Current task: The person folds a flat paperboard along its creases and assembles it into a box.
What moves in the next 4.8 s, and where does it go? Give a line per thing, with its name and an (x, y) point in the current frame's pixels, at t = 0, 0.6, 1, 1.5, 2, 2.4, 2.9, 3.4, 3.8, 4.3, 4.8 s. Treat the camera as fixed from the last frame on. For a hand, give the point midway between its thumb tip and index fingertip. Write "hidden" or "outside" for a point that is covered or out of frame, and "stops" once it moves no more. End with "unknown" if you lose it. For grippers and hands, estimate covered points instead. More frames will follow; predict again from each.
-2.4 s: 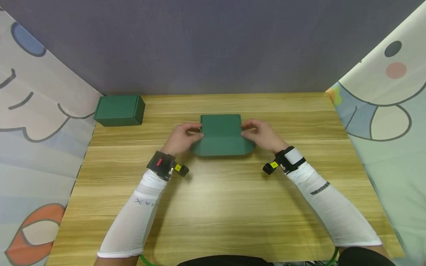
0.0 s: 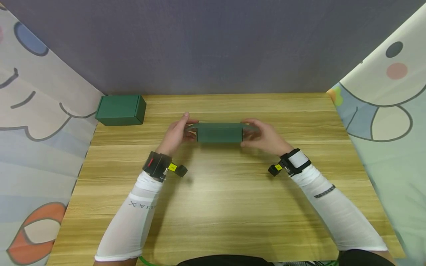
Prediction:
left hand: (191, 116) (199, 125) (200, 125) (200, 126) (199, 126) (197, 122) (199, 126) (199, 127) (198, 121) (198, 121) (200, 123)
right hand: (242, 133) (244, 133) (249, 122) (248, 118) (246, 115) (246, 116) (245, 116) (245, 117) (245, 117) (245, 118) (246, 121)

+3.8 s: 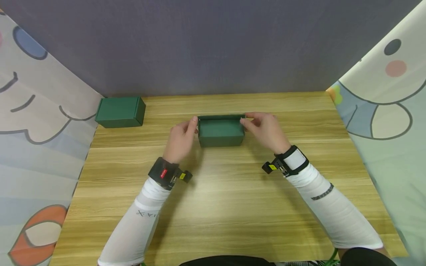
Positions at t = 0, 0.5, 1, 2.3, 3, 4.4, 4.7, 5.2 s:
left hand: (197, 121) (197, 122) (199, 124) (201, 127) (201, 128) (199, 132) (201, 131) (204, 133)
right hand: (243, 117) (244, 118) (245, 121) (246, 127) (246, 126) (245, 131) (243, 129) (239, 135)

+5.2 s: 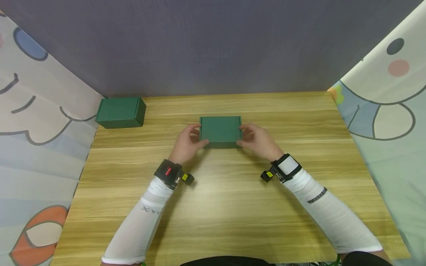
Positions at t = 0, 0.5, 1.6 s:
green cardboard box: (220, 132) (213, 128) (175, 112)
left hand: (203, 133) (195, 134) (153, 117)
right hand: (238, 135) (231, 133) (189, 115)

